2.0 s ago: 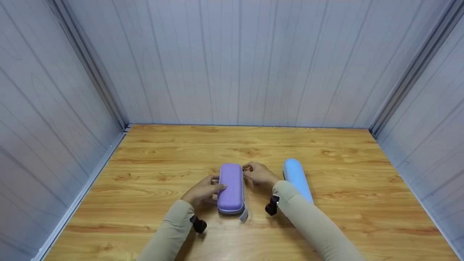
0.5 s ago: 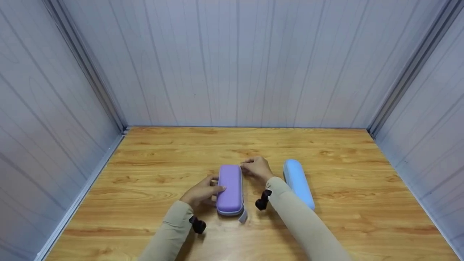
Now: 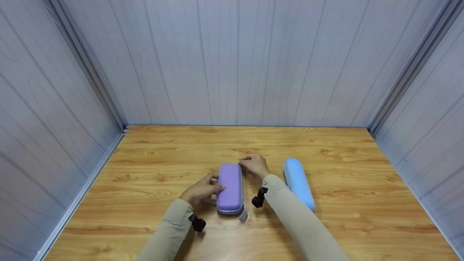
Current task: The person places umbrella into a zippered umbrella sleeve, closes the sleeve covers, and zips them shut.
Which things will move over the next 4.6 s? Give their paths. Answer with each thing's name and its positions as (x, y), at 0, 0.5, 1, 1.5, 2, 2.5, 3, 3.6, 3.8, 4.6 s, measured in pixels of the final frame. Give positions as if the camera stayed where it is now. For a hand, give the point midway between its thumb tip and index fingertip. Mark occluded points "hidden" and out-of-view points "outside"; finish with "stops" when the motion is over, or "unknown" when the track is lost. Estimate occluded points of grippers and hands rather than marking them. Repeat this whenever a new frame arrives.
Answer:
right hand: (237, 160) (233, 159) (231, 159) (227, 159) (224, 159) (224, 158) (224, 160) (232, 166) (232, 169) (231, 173)

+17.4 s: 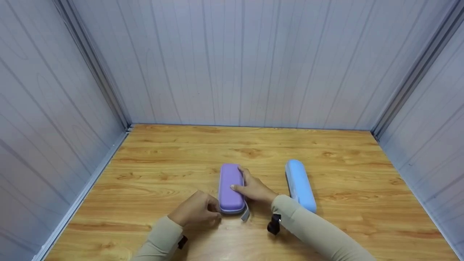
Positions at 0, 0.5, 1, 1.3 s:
left hand: (218, 216) (223, 217) (225, 214) (222, 202)

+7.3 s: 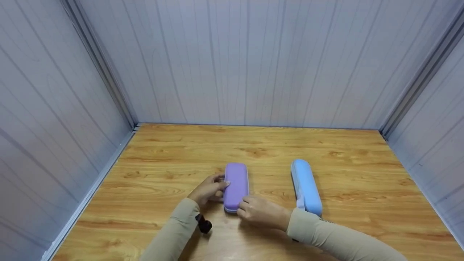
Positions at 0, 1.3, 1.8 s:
right hand: (241, 209) (249, 199) (249, 200)

